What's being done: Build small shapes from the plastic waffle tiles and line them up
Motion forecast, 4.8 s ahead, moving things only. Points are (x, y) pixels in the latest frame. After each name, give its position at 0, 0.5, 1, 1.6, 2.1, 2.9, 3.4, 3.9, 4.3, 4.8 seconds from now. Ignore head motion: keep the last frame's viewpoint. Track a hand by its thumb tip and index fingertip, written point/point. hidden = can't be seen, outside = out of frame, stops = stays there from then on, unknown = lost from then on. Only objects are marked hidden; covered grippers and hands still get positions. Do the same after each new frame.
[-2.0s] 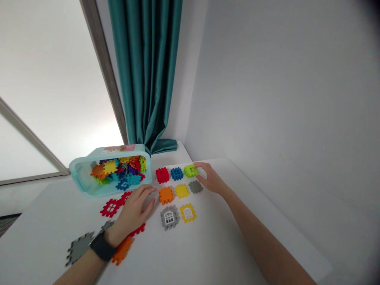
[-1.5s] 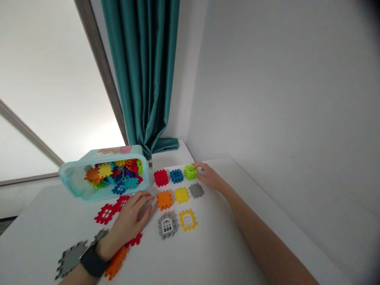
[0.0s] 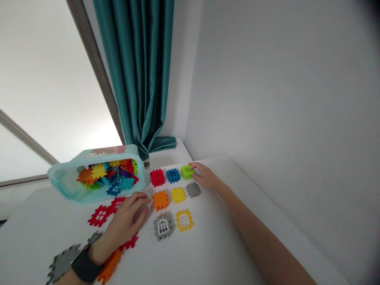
red window waffle tile: (100, 215) (100, 215) (100, 215) (100, 215) (100, 215) (99, 219) (100, 218) (93, 214) (92, 219) (100, 227)
left hand: (146, 210)/(151, 203) (146, 210)/(151, 204) (145, 210)/(151, 204) (137, 208)/(142, 203) (98, 218)/(107, 209) (82, 235)/(89, 232) (87, 233)/(87, 228) (76, 234)/(74, 230) (75, 237)/(63, 242) (80, 248)/(68, 251)
right hand: (194, 176)/(190, 171) (194, 176)/(190, 171) (188, 180)/(183, 175) (161, 202)/(149, 198) (132, 213)/(123, 209) (113, 246)/(102, 241) (112, 247)/(101, 239) (111, 248)/(100, 242) (113, 233)/(106, 235) (109, 231)/(98, 233)

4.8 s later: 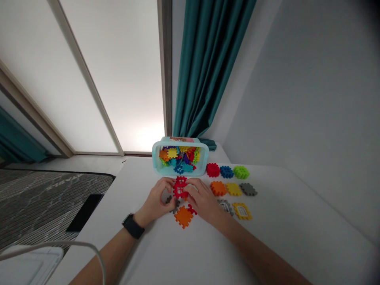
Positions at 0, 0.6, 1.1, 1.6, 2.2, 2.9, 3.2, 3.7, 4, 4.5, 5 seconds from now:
left hand: (173, 198)/(170, 196) (178, 198)/(177, 182) (178, 197)/(176, 183) (179, 200)/(178, 184) (179, 199)/(178, 183) (180, 199)/(178, 183) (180, 197)/(178, 183) (178, 187)/(176, 198) (178, 187)/(175, 198) (178, 188)/(177, 196) (181, 196)/(182, 190)
right hand: (189, 195)/(182, 193) (186, 189)/(183, 183) (188, 195)/(182, 186) (186, 198)/(183, 190) (192, 196)/(188, 191) (192, 196)/(188, 194) (193, 196)/(185, 195) (189, 188)/(187, 189) (188, 187)/(188, 190) (188, 189)/(189, 191) (193, 199)/(185, 198)

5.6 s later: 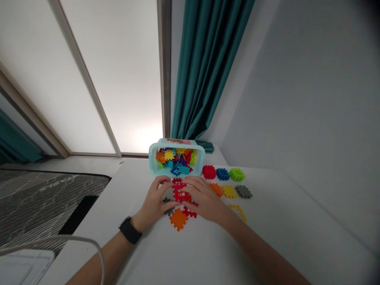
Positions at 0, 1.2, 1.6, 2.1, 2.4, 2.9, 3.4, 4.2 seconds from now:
red window waffle tile: (183, 195) (215, 168) stops
left hand: (180, 203)/(176, 187) (198, 199)/(199, 196) (197, 199)/(199, 196) (197, 199)/(199, 196) (197, 199)/(199, 196) (197, 198)/(199, 196) (197, 198)/(199, 195) (171, 187)/(176, 183)
right hand: (183, 202)/(180, 194) (215, 173)/(212, 168) (213, 173)/(210, 167) (213, 173)/(209, 168) (212, 174)/(209, 169) (212, 174)/(209, 168) (212, 175)/(207, 171) (195, 197)/(190, 194)

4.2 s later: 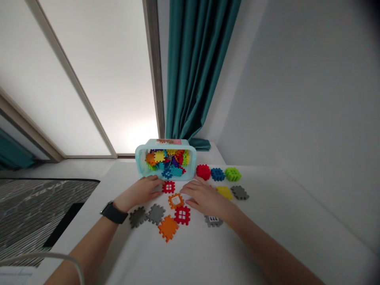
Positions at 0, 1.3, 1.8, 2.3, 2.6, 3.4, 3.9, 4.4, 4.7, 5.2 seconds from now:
orange tile with white window: (176, 201) (176, 197) (177, 186) (176, 187) (178, 184) (179, 179) (180, 180) (180, 180) (181, 182) (183, 185)
left hand: (160, 191)/(167, 186) (163, 190)/(167, 185) (168, 184)/(174, 177) (173, 185)/(175, 186) (175, 185)/(174, 186) (174, 187)/(174, 174) (175, 187)/(175, 175) (175, 188)/(175, 175) (178, 190)/(177, 177) (176, 186)/(177, 186)
right hand: (186, 201)/(181, 198) (185, 202)/(179, 201) (187, 195)/(181, 191) (183, 192)/(181, 190) (182, 189)/(184, 189) (189, 186)/(185, 177) (190, 186)/(185, 184) (190, 186)/(185, 184) (191, 187)/(184, 185) (187, 183)/(183, 180)

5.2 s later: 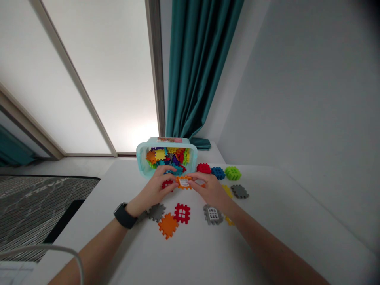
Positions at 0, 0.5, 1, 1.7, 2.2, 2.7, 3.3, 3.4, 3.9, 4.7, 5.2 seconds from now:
orange tile with white window: (184, 183) (184, 182) (181, 181) (181, 182) (185, 184) (189, 189) (227, 206) (234, 208) (250, 215) stops
left hand: (177, 184)/(177, 184) (180, 189)/(181, 176) (177, 187)/(179, 175) (178, 183)/(176, 185) (182, 193)/(182, 177) (186, 196)/(185, 182) (193, 210)/(196, 199) (193, 213)/(197, 205) stops
right hand: (187, 181)/(184, 178) (187, 179)/(184, 176) (189, 189)/(182, 178) (187, 185)/(185, 185) (187, 184)/(187, 177) (189, 197)/(185, 188) (229, 214)/(223, 204) (237, 217)/(232, 207) (255, 224)/(247, 216) stops

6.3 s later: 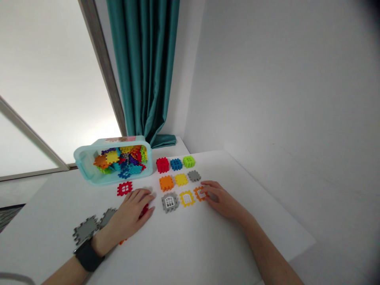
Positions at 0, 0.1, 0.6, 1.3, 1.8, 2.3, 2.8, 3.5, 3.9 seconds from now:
gray solid waffle tile: (108, 216) (108, 216) (108, 216) (108, 220) (110, 218) (114, 208) (95, 228) (110, 216) (105, 215)
left hand: (151, 209)/(155, 201) (151, 209)/(155, 201) (131, 203)/(136, 193) (103, 222)/(110, 211) (107, 211)/(109, 211) (110, 202)/(114, 203) (93, 219)/(97, 219) (112, 225)/(110, 206) (108, 220)/(105, 203)
right hand: (207, 198)/(199, 194) (206, 196)/(198, 193) (169, 203)/(161, 204) (132, 223)/(131, 226) (131, 223)/(130, 226) (140, 205)/(133, 206) (114, 222)/(105, 224) (120, 208)/(121, 199) (122, 220)/(112, 206)

